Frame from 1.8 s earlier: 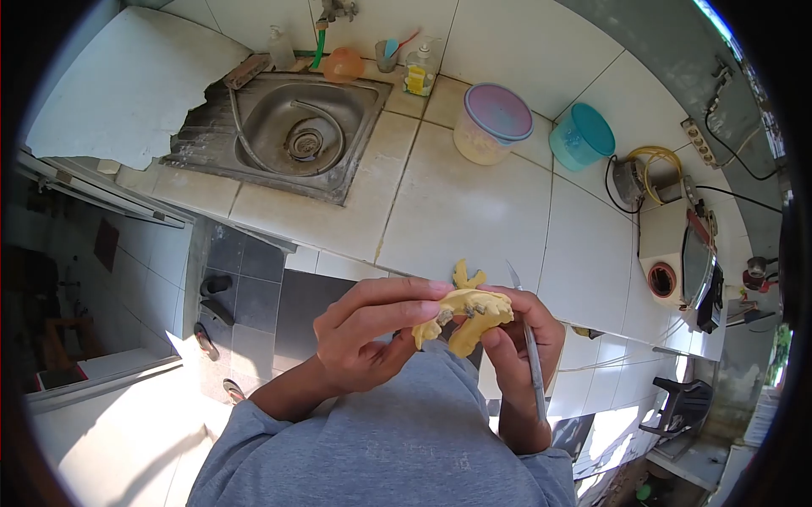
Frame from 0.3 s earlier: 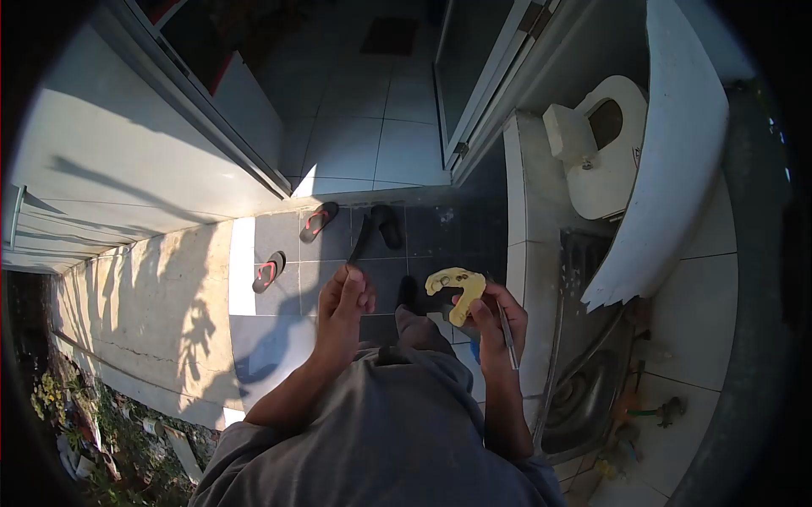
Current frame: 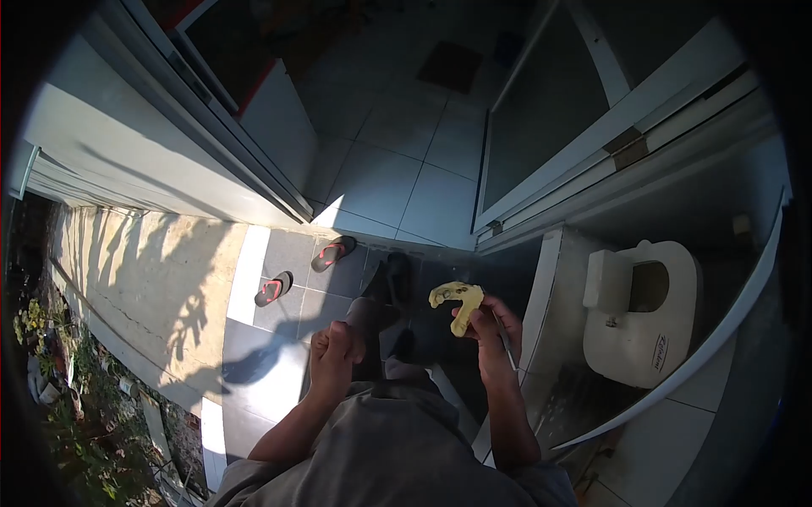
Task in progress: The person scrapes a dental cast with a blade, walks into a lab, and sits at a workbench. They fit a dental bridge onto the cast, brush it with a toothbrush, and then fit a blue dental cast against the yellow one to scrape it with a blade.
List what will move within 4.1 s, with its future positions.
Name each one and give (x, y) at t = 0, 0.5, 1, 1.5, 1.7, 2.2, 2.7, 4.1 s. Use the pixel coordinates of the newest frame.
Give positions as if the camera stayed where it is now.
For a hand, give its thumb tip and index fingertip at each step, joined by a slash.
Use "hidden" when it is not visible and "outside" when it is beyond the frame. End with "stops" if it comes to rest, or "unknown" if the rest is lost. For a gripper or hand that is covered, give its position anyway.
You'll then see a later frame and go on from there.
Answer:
yellow horseshoe-shaped dental cast: (461, 302) (410, 84) outside outside outside outside outside outside
slim metal blade tool: (506, 345) (449, 89) outside outside outside outside hidden outside
left hand: (332, 325)/(344, 353) (368, 81)/(368, 88) outside outside outside outside outside outside
right hand: (476, 309)/(468, 297) (420, 76)/(421, 81) outside outside outside outside outside/(518, 3) outside

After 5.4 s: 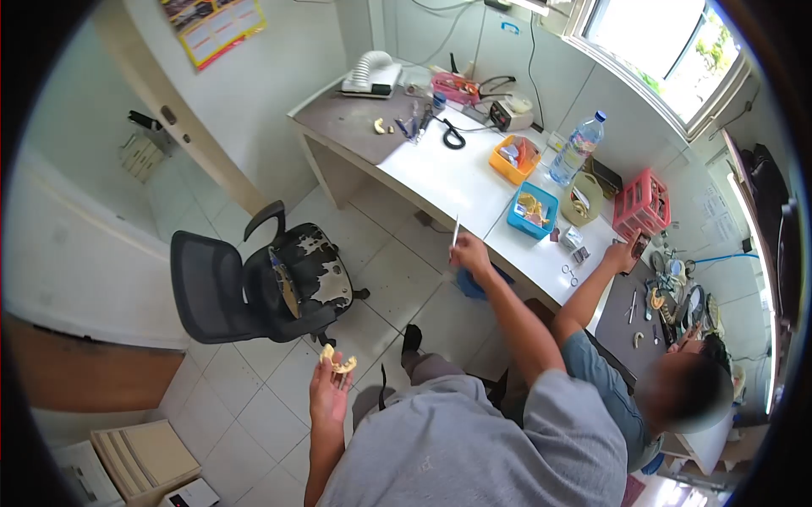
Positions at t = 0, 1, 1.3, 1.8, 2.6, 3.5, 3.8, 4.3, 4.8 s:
yellow horseshoe-shaped dental cast: (336, 363) (349, 126) (354, 124) stops
slim metal blade tool: (454, 237) (461, 172) stops
black mesh office chair with worn seat: (279, 285) (279, 285) (279, 285) (279, 285) (278, 212) (328, 281) (350, 308) (332, 284) (317, 251)
left hand: (324, 361)/(329, 355) (340, 124)/(340, 127) (348, 122)/(348, 123) (338, 129)/(332, 128) (282, 203)/(280, 191) (286, 213)/(287, 207) (293, 210)/(294, 207) (292, 197)/(293, 193) (337, 126)/(336, 116)
right hand: (451, 249)/(452, 242) (432, 207)/(433, 216) (430, 224)/(433, 231) (427, 288)/(421, 294) (333, 316)/(339, 323) (332, 314)/(336, 323) (355, 294)/(364, 298) (370, 281)/(367, 292) (347, 187)/(349, 194)

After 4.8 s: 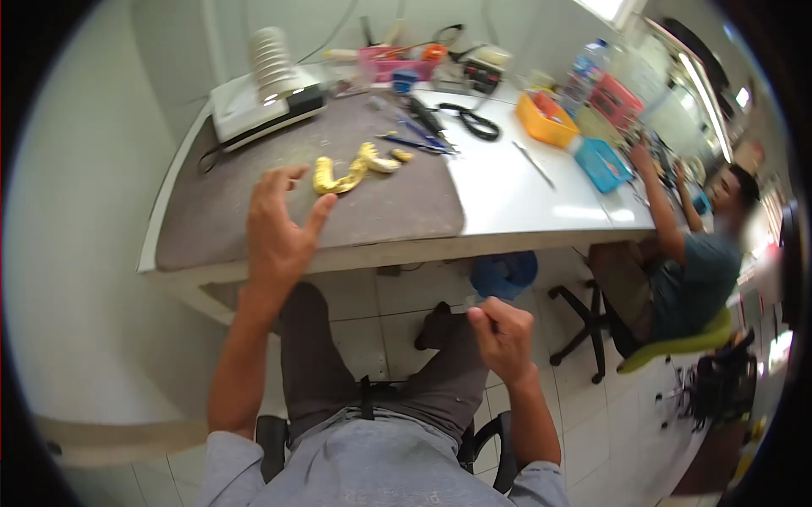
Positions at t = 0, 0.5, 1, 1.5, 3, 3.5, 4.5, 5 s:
left hand: (328, 196)/(302, 174) (346, 202)/(314, 155) (346, 199)/(320, 159) (347, 197)/(321, 159) (341, 195)/(319, 154) (334, 194)/(319, 146) (81, 352)/(55, 367) unknown
right hand: (468, 308)/(480, 315) (472, 396)/(442, 391) outside (613, 459)/(540, 501) (504, 391)/(467, 397) (361, 464)/(340, 467) (362, 185)/(375, 200) unknown

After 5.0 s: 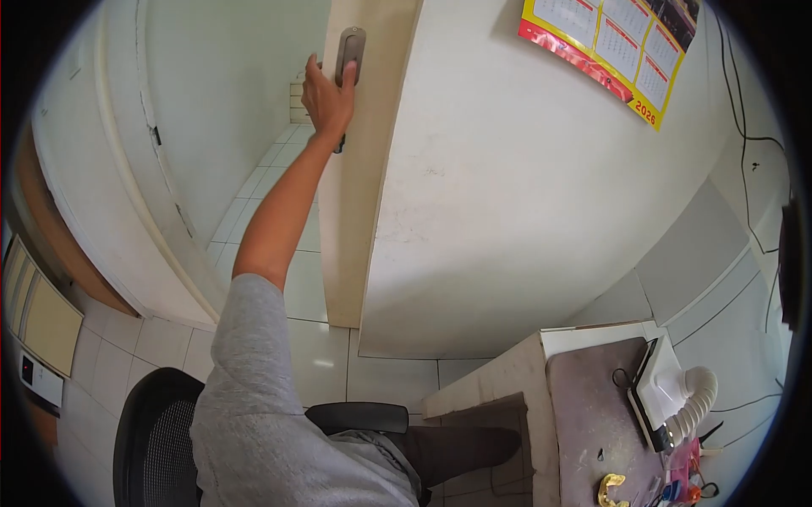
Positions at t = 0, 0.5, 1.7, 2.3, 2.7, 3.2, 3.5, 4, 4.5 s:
yellow horseshoe-shaped dental cast: (612, 491) (612, 491) (612, 491) (612, 491) (642, 490) (651, 475) (650, 477) (648, 483) (649, 486)
small dental bridge: outside outside outside outside outside outside outside outside (660, 497)
cream sliding door: (347, 214) (338, 232) (460, 338) (580, 374) hidden hidden hidden hidden hidden

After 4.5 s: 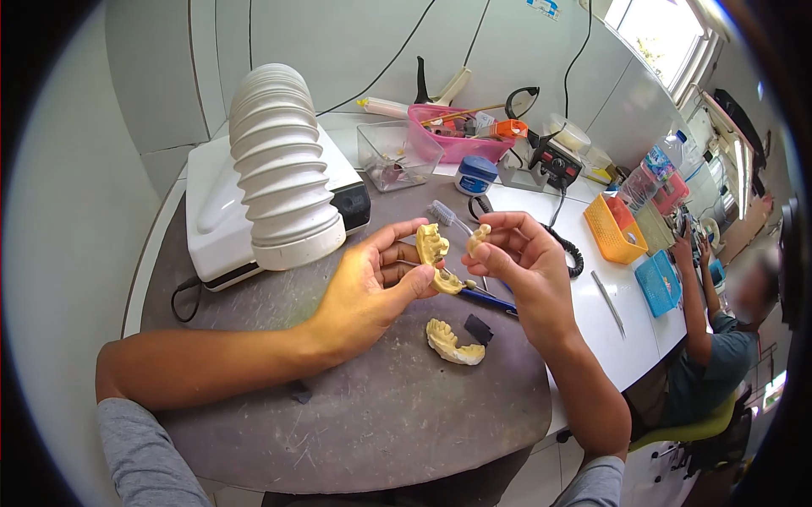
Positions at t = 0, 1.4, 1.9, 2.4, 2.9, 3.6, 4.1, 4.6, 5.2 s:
yellow horseshoe-shaped dental cast: (435, 256) (445, 269) (446, 272) (447, 272) (447, 272) (449, 276) (444, 274) (429, 260) (391, 293)
small dental bridge: (477, 240) (461, 271) (457, 276) (454, 280) (454, 281) (457, 285) (450, 285) (434, 274) (400, 295)
blue and clear toothbrush: (454, 221) (454, 221) (454, 221) (454, 221) (454, 221) (454, 221) (454, 221) (454, 221) (494, 244)
left hand: (434, 270)/(429, 226) (444, 280)/(439, 239) (444, 283)/(440, 241) (444, 286)/(439, 240) (447, 285)/(440, 243) (443, 291)/(442, 243) (440, 284)/(440, 241) (427, 276)/(425, 227) (369, 324)/(366, 287)
right hand: (480, 245)/(480, 223) (464, 282)/(467, 259) (461, 284)/(462, 261) (458, 289)/(458, 268) (468, 275)/(463, 267) (462, 285)/(457, 276) (460, 286)/(455, 272) (511, 241)/(513, 233) (510, 259)/(504, 244)

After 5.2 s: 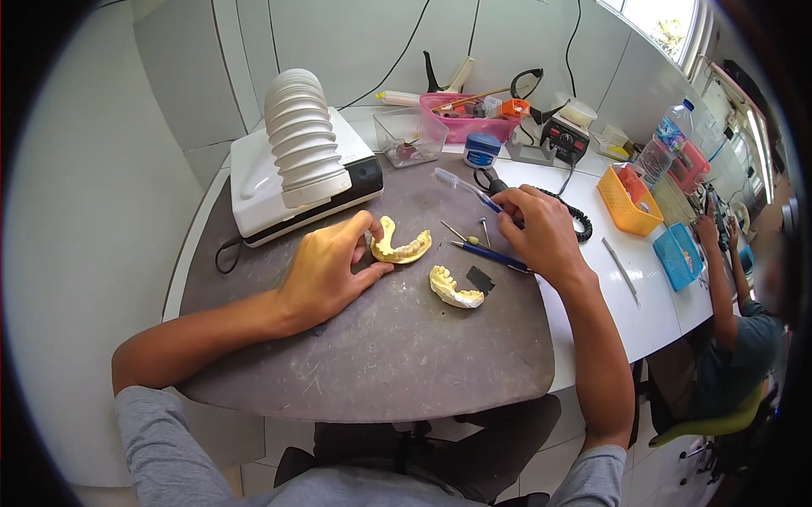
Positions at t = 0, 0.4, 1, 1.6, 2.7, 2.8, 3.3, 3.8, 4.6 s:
yellow horseshoe-shaped dental cast: (398, 245) (403, 247) (399, 248) (400, 250) (407, 229) (420, 211) (429, 210) (435, 218) (439, 222)
small dental bridge: (407, 248) (406, 252) (402, 251) (404, 251) (414, 238) (428, 221) (437, 218) (442, 223) (447, 228)
blue and clear toothbrush: (482, 196) (479, 211) (470, 234) (483, 219) (439, 203) stops
left hand: (378, 271)/(374, 236) (390, 275)/(405, 247) (387, 274)/(408, 235) (383, 269)/(405, 227) (384, 251)/(389, 195) (403, 247)/(398, 200) (421, 217)/(422, 193) (429, 228)/(432, 203) (430, 230)/(439, 204)
right hand: (506, 215)/(501, 204) (506, 214)/(497, 205) (508, 221)/(496, 214) (520, 214)/(511, 207) (438, 243)/(435, 231) (447, 228)/(445, 220) (446, 230)/(446, 231) (446, 222)/(449, 217) (452, 219)/(452, 220)

